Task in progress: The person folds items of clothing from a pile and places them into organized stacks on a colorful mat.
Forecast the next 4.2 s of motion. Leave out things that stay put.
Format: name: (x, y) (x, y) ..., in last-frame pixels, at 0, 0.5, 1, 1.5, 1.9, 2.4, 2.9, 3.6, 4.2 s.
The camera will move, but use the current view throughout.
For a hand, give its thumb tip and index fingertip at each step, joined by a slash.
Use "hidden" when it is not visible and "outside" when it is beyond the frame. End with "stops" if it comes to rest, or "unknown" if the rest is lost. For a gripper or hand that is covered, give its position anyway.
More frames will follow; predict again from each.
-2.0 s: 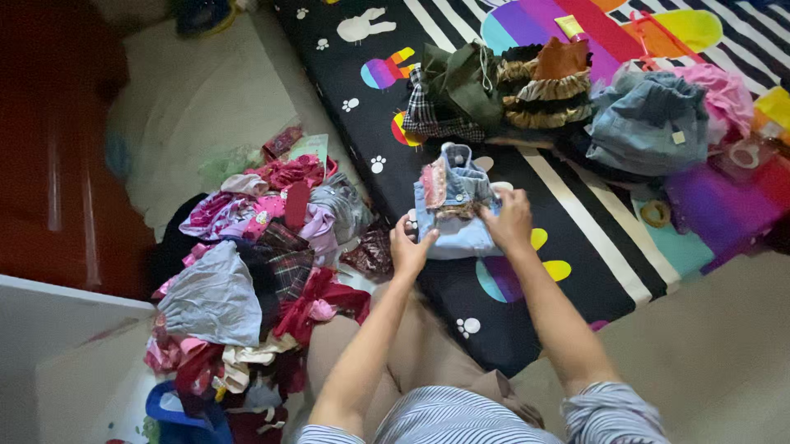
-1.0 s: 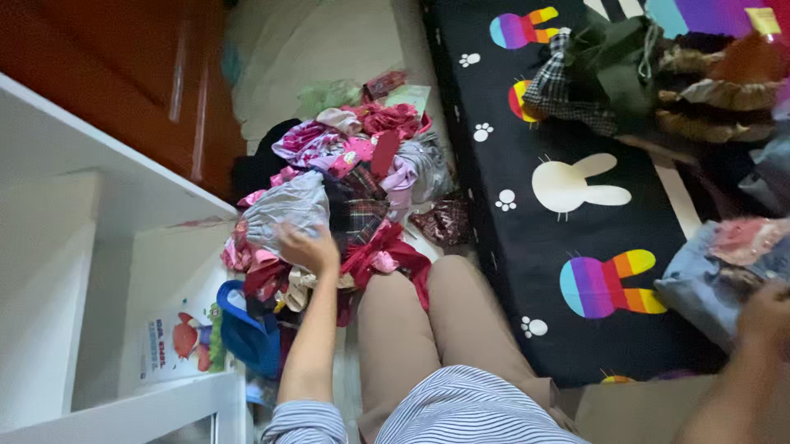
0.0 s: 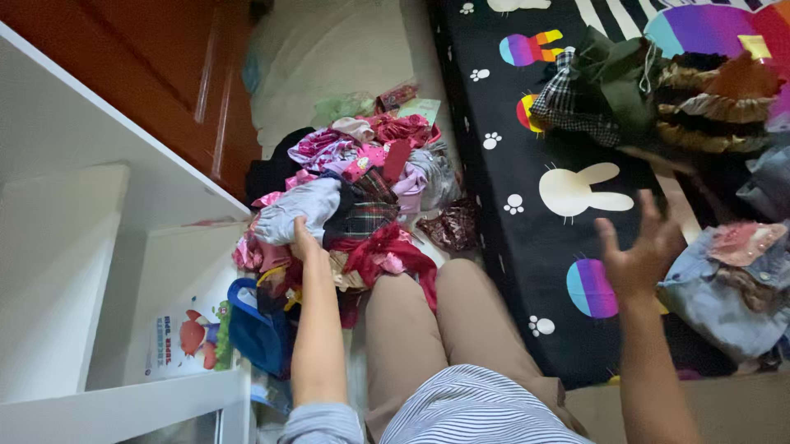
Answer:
light grey skirt: (299, 210) (394, 230) (787, 222) (718, 249) (707, 273) (698, 274) (692, 277) stops
dark red cloth: (388, 257) (397, 268) (410, 284) (413, 273) (420, 278) (436, 213) stops
dark plaid skirt: (368, 207) (368, 207) (368, 207) (368, 207) (368, 207) (364, 217) (386, 220) (400, 207) (386, 215)
left hand: (302, 214)/(304, 222) (395, 251)/(390, 246) (423, 281)/(422, 262) (393, 270)/(362, 250) (407, 248)/(404, 247) (354, 218)/(314, 197) (380, 255)/(382, 229) (410, 244)/(398, 218) (379, 245)/(395, 237)
right hand: (597, 225)/(644, 195) (417, 261)/(405, 218) (723, 249)/(731, 254) (711, 263)/(758, 268) (683, 256)/(766, 243) (695, 261)/(774, 251) (409, 259)/(411, 209) (431, 238)/(420, 174) (403, 272)/(386, 254)

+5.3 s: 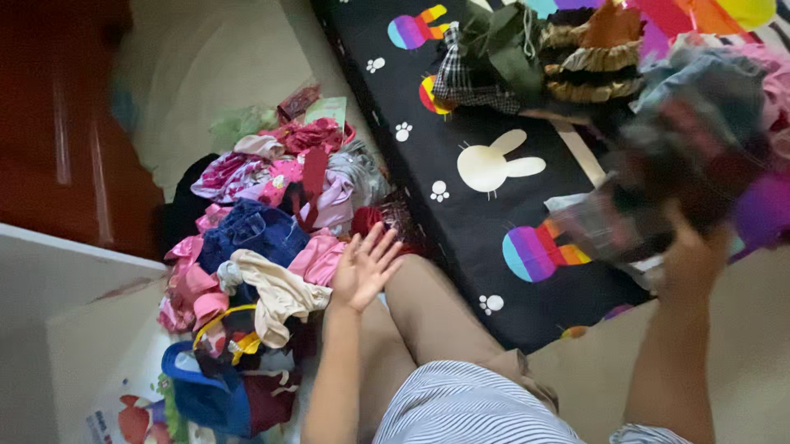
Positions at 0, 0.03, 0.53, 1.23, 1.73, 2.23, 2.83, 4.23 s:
dark plaid skirt: (667, 179) (708, 168) (635, 212) (660, 238) stops
dark blue denim skirt: (253, 234) (253, 234) (253, 234) (267, 229) (324, 250) (326, 255) (350, 215) (502, 219)
left hand: (357, 239)/(382, 227) (353, 239)/(378, 227) (282, 252)/(281, 244) (254, 240)/(242, 216) (258, 220)/(222, 152) (264, 254)/(288, 228) (251, 174)/(255, 172) (464, 282)/(491, 276)
right hand: (667, 216)/(677, 204) (678, 215)/(693, 202) (615, 239)/(650, 210) (519, 216)/(541, 188) (330, 179)/(302, 135) (387, 247)/(382, 190) (413, 180)/(427, 150) (520, 286)/(503, 261)

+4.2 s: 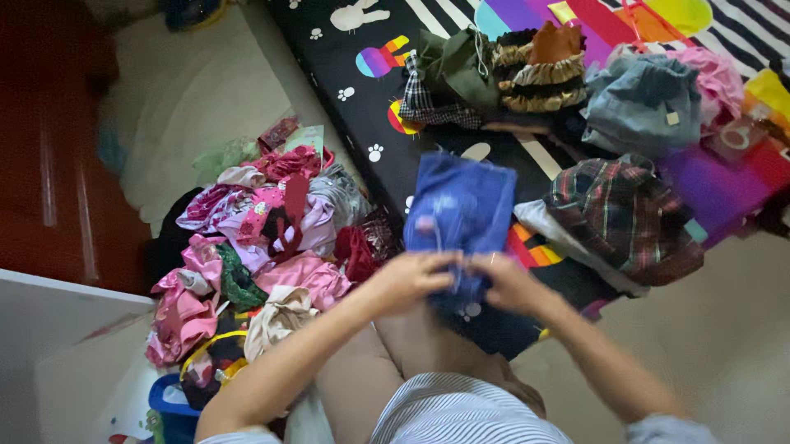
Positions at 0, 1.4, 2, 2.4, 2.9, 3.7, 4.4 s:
dark blue denim skirt: (457, 222) (517, 148) (492, 167) (514, 135) stops
green patterned garment: (238, 279) (238, 279) (225, 283) (230, 274) (252, 279) (317, 243) (397, 175)
left hand: (428, 285)/(451, 277) (293, 283)/(285, 277) (245, 285)/(220, 298) (216, 287)/(232, 273) (210, 288)/(198, 265) (234, 200)/(234, 204) (253, 140)/(256, 169)
right hand: (484, 285)/(465, 262) (539, 152)/(564, 152) (494, 190)/(508, 156) (450, 205)/(469, 165) (325, 265)/(304, 254) (397, 250)/(389, 222) (499, 142)/(497, 122)

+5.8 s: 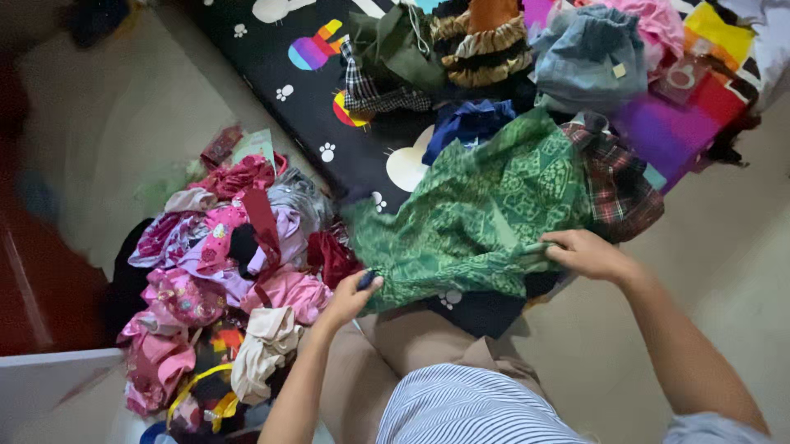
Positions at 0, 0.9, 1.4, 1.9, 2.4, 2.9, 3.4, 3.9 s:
green patterned garment: (481, 216) (451, 240) (474, 238) (393, 258) (412, 250) (426, 245) (476, 238) (482, 248)
left hand: (375, 290)/(376, 274) (355, 278)/(350, 265) (393, 285)/(371, 269) (285, 285)/(261, 278) (319, 263)/(301, 255) (380, 266)/(363, 258) (501, 267)/(487, 226) (465, 264)/(454, 245)
right hand: (554, 249)/(545, 237) (522, 214)/(509, 207) (460, 246)/(469, 209) (492, 236)/(511, 219) (490, 235)/(504, 222) (453, 260)/(445, 228) (561, 249)/(569, 228) (489, 267)/(500, 239)

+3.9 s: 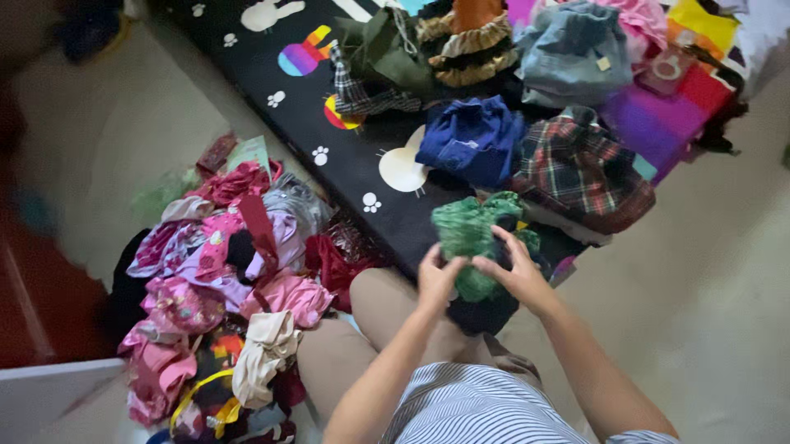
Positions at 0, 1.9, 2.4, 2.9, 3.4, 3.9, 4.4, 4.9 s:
green patterned garment: (479, 239) (325, 100) stops
blue cap: hidden outside (195, 355) (152, 417) (111, 442) (24, 440) (76, 433) (80, 441)
children's book with crab cover: hidden outside outside outside outside (223, 278) (248, 161) (248, 161)
black floral dress with yellow lining: (207, 382) (207, 382) (225, 302) (164, 333) stops
left hand: (459, 256)/(448, 237) outside (265, 302)/(260, 301) outside outside (207, 350)/(230, 339) (117, 423)/(128, 434) outside/(117, 442)

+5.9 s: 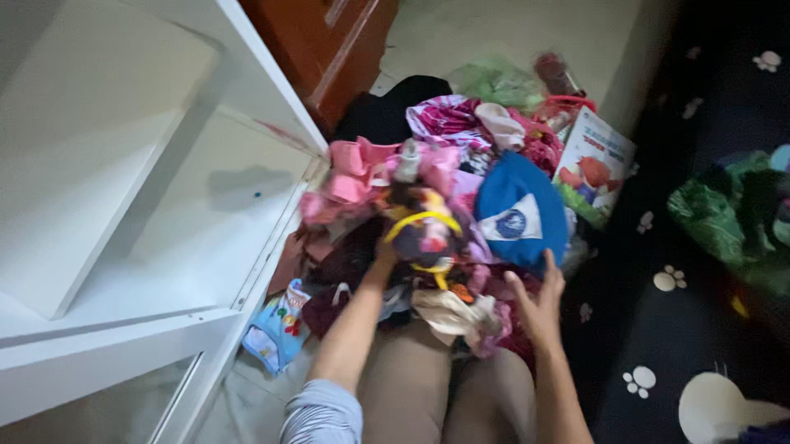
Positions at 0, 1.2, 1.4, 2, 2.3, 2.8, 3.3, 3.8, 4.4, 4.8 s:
blue cap: (521, 215) (567, 212) stops
light blue printed packet: (276, 328) (290, 300) (305, 297) (527, 231) stops
black floral dress with yellow lining: (422, 234) (445, 238) (445, 238) (445, 238) (452, 238) (503, 280) (483, 254) (584, 399) (551, 408) (517, 407)
dusty pink cloth: (291, 259) (291, 259) (291, 259) (304, 226) (373, 248) (460, 220) stops
left hand: (406, 235)/(400, 237) (296, 309)/(288, 304) (283, 305)/(295, 283) (311, 229)/(306, 233) (386, 230)/(373, 219) (507, 325)/(506, 285) (463, 383)/(465, 285) outside outside outside
right hand: (511, 279)/(549, 255) (321, 299)/(319, 283) (313, 305)/(308, 276) (542, 309)/(575, 282) (474, 296)/(507, 272) (610, 373)/(608, 335) outside outside outside outside

